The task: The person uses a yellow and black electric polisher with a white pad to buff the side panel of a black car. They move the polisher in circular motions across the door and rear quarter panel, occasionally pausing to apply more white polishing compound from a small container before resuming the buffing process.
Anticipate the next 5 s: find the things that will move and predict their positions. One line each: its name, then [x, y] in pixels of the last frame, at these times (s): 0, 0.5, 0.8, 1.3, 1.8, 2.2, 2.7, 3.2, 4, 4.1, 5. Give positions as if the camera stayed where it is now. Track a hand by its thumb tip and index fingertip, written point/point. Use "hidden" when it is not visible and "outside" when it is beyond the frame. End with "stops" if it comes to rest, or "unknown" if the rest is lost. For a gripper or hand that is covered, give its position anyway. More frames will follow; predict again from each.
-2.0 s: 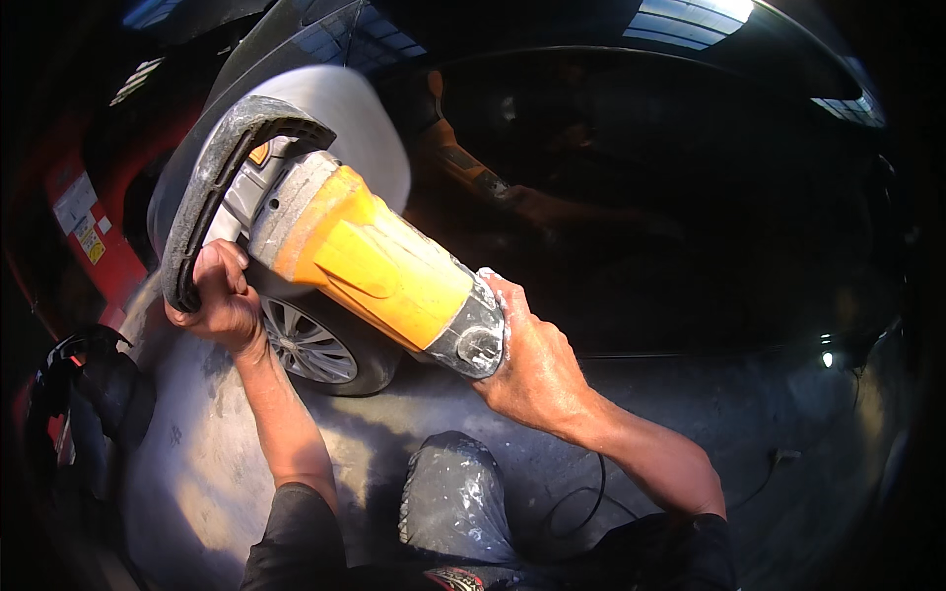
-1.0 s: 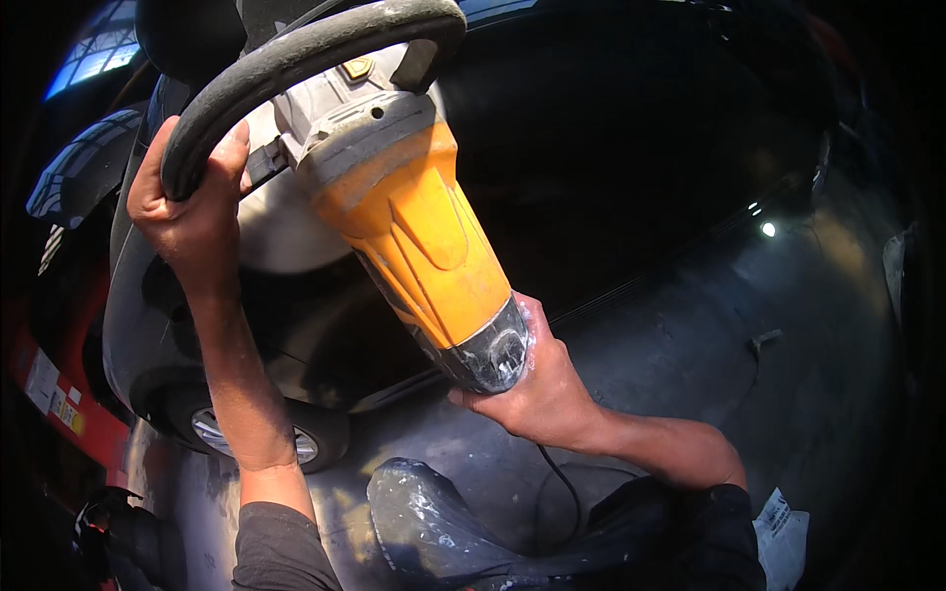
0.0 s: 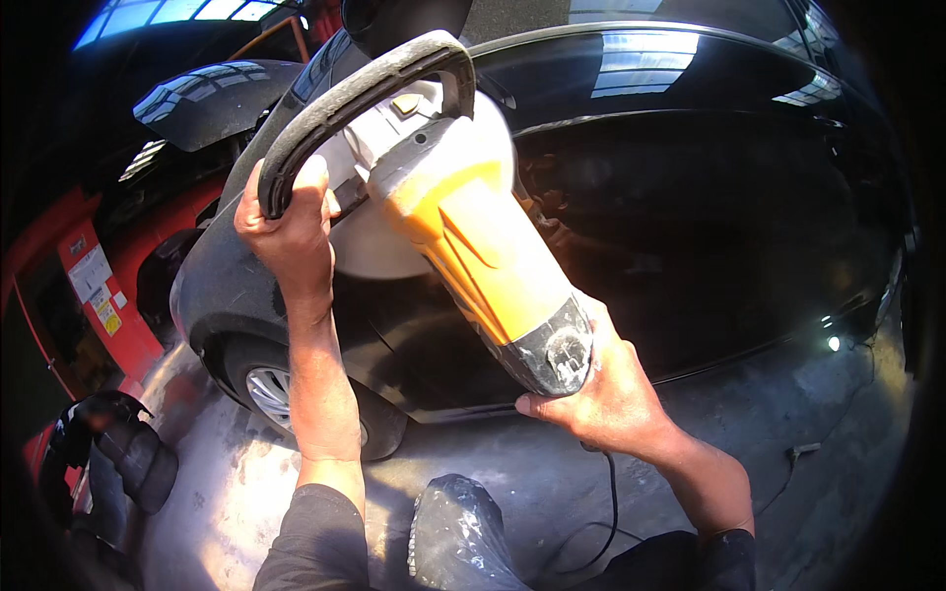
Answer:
yellow and black electric polisher with white pad: [451, 214] [321, 214] [401, 204] [587, 182] [661, 175] [402, 222] [444, 272] [716, 278] [599, 304] [535, 321] [646, 328]
left hand: [314, 171]/[311, 165] [219, 205]/[225, 220] [268, 166]/[273, 184] [459, 59]/[446, 34] [553, 89]/[548, 52] [277, 201]/[282, 231] [310, 248]/[312, 285] [686, 179]/[683, 178] [482, 266]/[470, 256] [393, 290]/[395, 305] [555, 266]/[554, 271]
right hand: [524, 403]/[556, 297] [433, 366]/[450, 271] [485, 392]/[514, 288] [616, 402]/[634, 306] [686, 380]/[715, 283] [518, 373]/[534, 282] [528, 412]/[556, 319] [661, 419]/[705, 358] [616, 446]/[651, 364] [583, 449]/[612, 361] [627, 455]/[670, 388]

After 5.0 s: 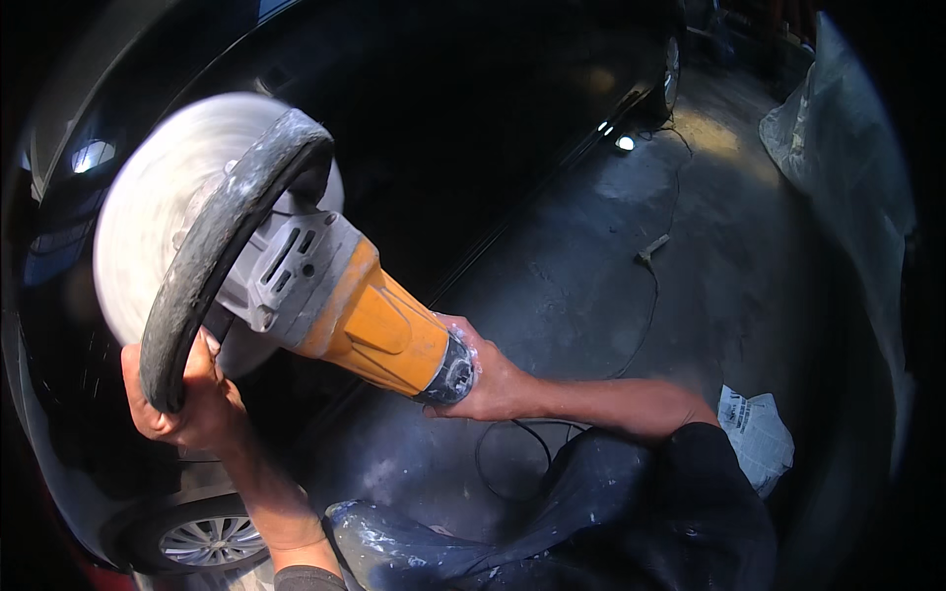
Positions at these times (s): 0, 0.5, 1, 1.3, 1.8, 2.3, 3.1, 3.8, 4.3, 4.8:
yellow and black electric polisher with white pad: [328, 295] [527, 99] [551, 81] [546, 79] [556, 75] [545, 79] [575, 143] [501, 303] [563, 248] [482, 355]
left hand: [176, 326]/[176, 335] [471, 11]/[462, 15] outside outside outside outside [567, 72]/[558, 72] [518, 276]/[505, 293] [571, 209]/[568, 210] [468, 352]/[462, 356]
right hand: [427, 414]/[424, 316] [537, 267]/[550, 197] [538, 243]/[560, 191] [538, 244]/[556, 184] [566, 235]/[573, 175] [573, 248]/[575, 179] [551, 282]/[558, 234] [524, 415]/[518, 360] [548, 358]/[553, 328] [518, 447]/[513, 399]

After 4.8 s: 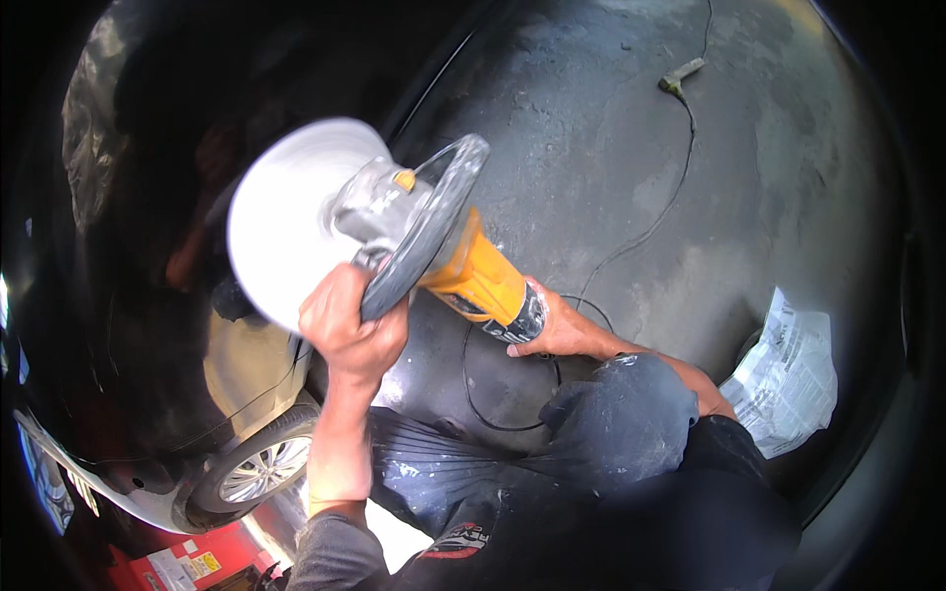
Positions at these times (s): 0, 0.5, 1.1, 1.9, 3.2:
yellow and black electric polisher with white pad: [436, 251] [418, 286] [524, 112] [599, 6] outside
left hand: [391, 276]/[376, 292] [376, 322]/[364, 343] [491, 59]/[480, 67] outside unknown
right hand: [510, 353]/[503, 286] [506, 374]/[493, 311] [551, 268]/[563, 206] [591, 146]/[597, 111] [534, 124]/[548, 38]

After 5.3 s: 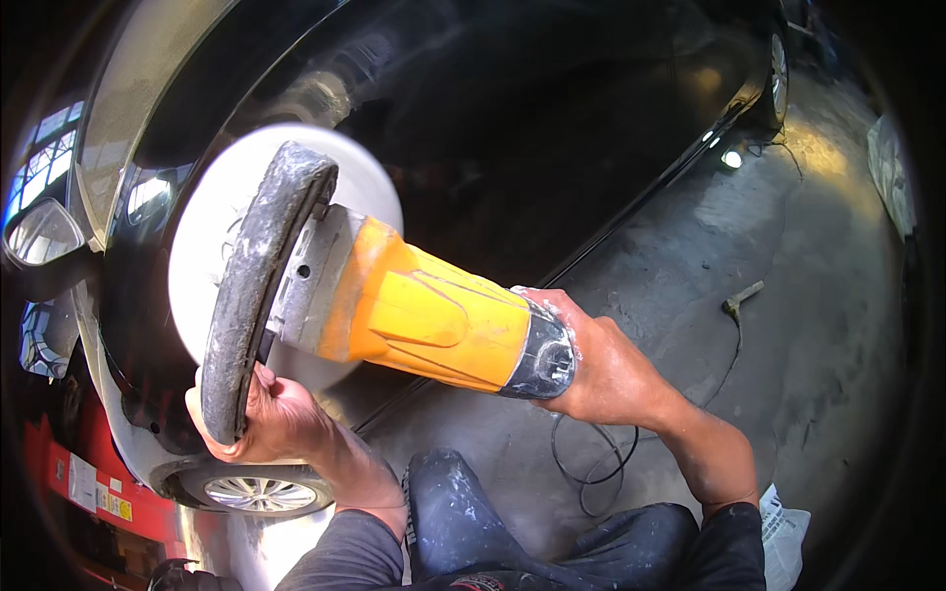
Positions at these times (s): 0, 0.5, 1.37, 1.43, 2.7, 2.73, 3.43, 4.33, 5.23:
yellow and black electric polisher with white pad: [362, 295] [517, 130] [592, 231] [640, 237] [612, 187] [631, 168] [733, 72] [717, 130] [666, 218]
left hand: [233, 348]/[233, 367] [389, 116]/[355, 136] [561, 113]/[508, 143] [627, 83]/[587, 99] [598, 68]/[547, 57] [619, 55]/[575, 43] [702, 1]/outside [719, 77]/[711, 71] [681, 166]/[672, 151]
right hand: [536, 381]/[531, 294] [594, 334]/[610, 246] [580, 391]/[606, 313] [602, 389]/[630, 318] [503, 491]/[583, 415] [547, 463]/[614, 391] [733, 205]/[748, 197] [682, 263]/[681, 261] [612, 361]/[611, 355]

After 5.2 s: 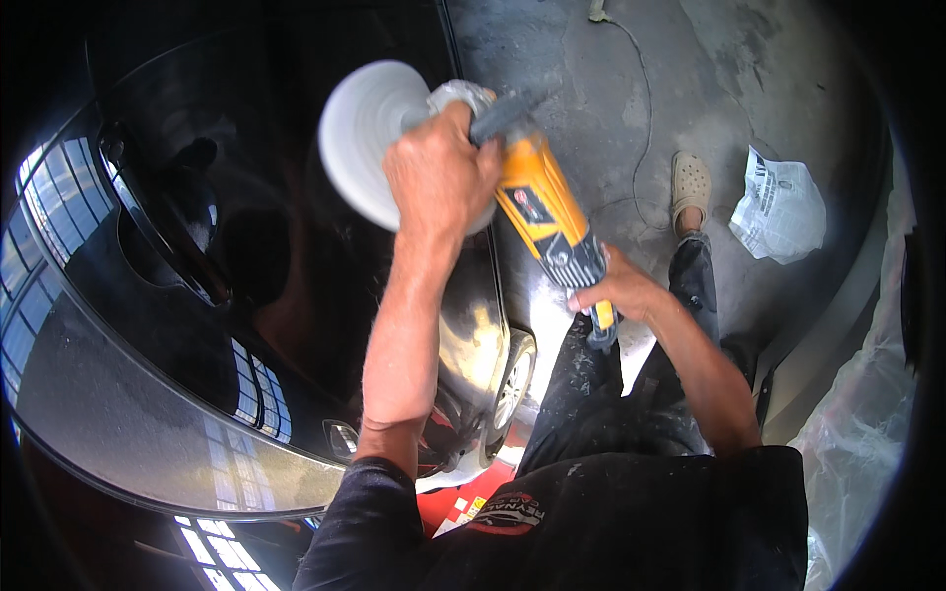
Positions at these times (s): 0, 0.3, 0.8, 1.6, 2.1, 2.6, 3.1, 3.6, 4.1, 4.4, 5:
yellow and black electric polisher with white pad: [514, 170] [504, 103] [540, 223] [544, 222] [559, 268] [664, 270] [682, 459] hidden hidden hidden hidden
left hand: [484, 134]/[466, 140] [467, 65]/[451, 67] [522, 186]/[511, 180] [527, 192]/[516, 184] [535, 266]/[528, 260] [645, 458]/[620, 411] [623, 556]/[634, 474] unknown
right hand: [573, 305]/[567, 261] [570, 247]/[566, 205] [586, 331]/[576, 305] [578, 325]/[572, 300] [589, 375]/[597, 334] [660, 378]/[706, 295] [777, 269]/[805, 194] [824, 295]/[839, 277] unknown

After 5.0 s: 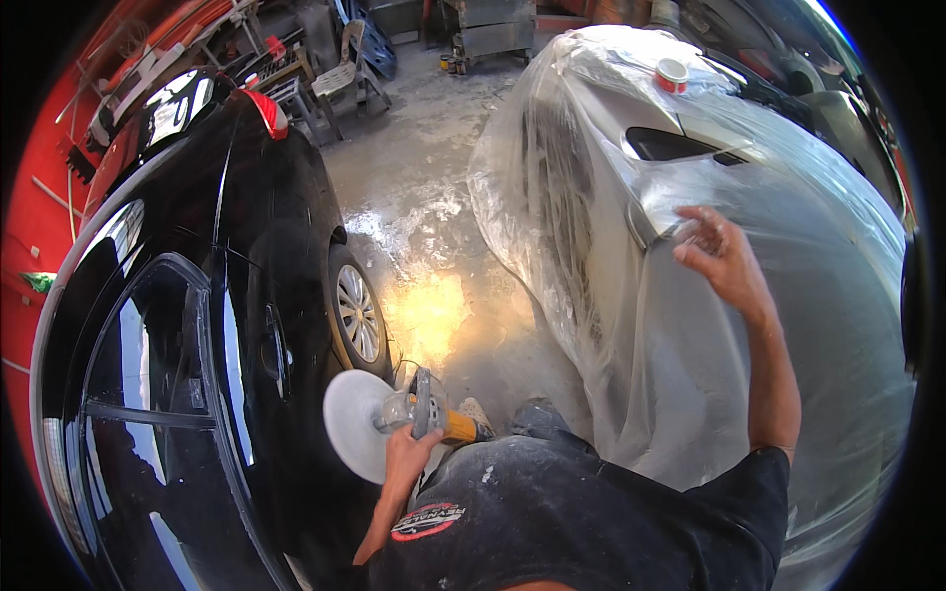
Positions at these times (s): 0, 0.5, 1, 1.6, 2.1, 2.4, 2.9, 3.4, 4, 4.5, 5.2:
yellow and black electric polisher with white pad: [426, 417] [412, 370] [443, 314] [440, 321] [443, 340] [449, 336] [466, 397] [507, 494] [543, 514] [551, 558] outside
left hand: [437, 431]/[431, 431] [402, 376]/[399, 381] [445, 327]/[441, 334] [455, 324]/[447, 334] [460, 336]/[455, 348] [466, 334]/[459, 350] [484, 382]/[483, 394] [504, 480]/[508, 486] [543, 512]/[546, 509] [548, 558]/[551, 551] outside
right hand: [676, 250]/[674, 215] [670, 86]/[670, 70] [664, 95]/[670, 87] [660, 85]/[673, 90] [670, 93]/[671, 93] [659, 61]/[677, 72] [494, 121]/[508, 128] [433, 249]/[443, 248] [376, 406]/[391, 390] [399, 523]/[410, 504] outside

